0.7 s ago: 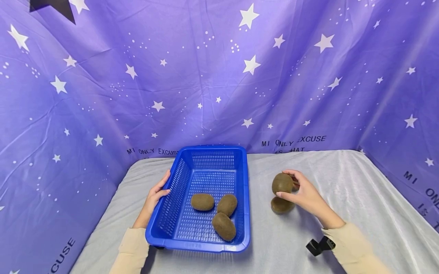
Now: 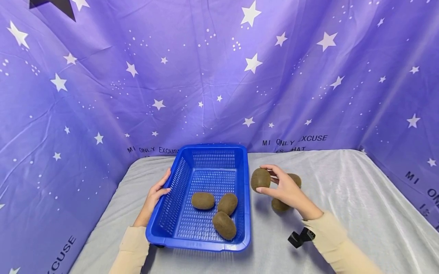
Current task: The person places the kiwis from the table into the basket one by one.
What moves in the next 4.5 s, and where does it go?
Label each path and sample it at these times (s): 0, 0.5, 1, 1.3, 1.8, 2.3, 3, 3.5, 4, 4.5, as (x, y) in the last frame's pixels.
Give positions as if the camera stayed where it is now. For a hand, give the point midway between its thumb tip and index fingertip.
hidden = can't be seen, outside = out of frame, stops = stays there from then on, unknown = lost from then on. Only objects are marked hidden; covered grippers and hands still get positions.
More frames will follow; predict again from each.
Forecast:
brown kiwi: (261, 180) (246, 182) (238, 186) (238, 187) (231, 178) stops
brown kiwi: (280, 205) (280, 205) (280, 205) (280, 205) (280, 205) (280, 205) (280, 205) (287, 209) (291, 210) (293, 213)
right hand: (262, 178) (246, 181) (238, 185) (238, 186) (239, 186) (253, 187) (277, 193) (284, 196) (289, 205) (292, 211)

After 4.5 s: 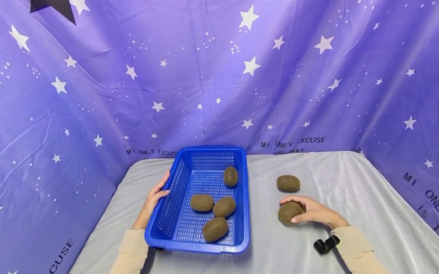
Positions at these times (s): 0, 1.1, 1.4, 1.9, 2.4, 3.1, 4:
brown kiwi: (290, 213) (290, 211) (287, 210) (277, 203) (262, 197) (244, 195) (233, 192)
right hand: (291, 212) (291, 211) (288, 210) (279, 203) (264, 197) (244, 195) (231, 193)

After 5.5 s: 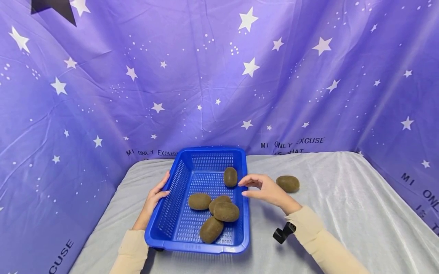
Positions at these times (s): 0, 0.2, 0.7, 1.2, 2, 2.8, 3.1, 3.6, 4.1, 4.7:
right hand: (244, 190) (250, 189) (262, 186) (272, 183) (283, 178) (289, 179) (289, 180) (289, 181) (289, 181) (284, 178)

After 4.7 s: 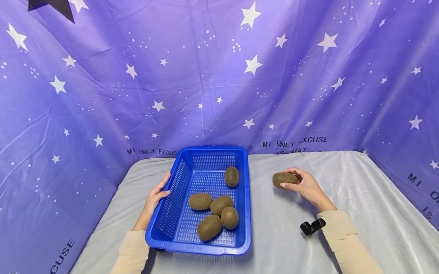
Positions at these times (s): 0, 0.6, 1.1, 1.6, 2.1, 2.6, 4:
brown kiwi: (285, 180) (278, 178) (269, 178) (259, 182) (249, 182) (240, 185) (232, 195)
right hand: (286, 179) (280, 175) (271, 175) (261, 178) (251, 178) (241, 181) (237, 184)

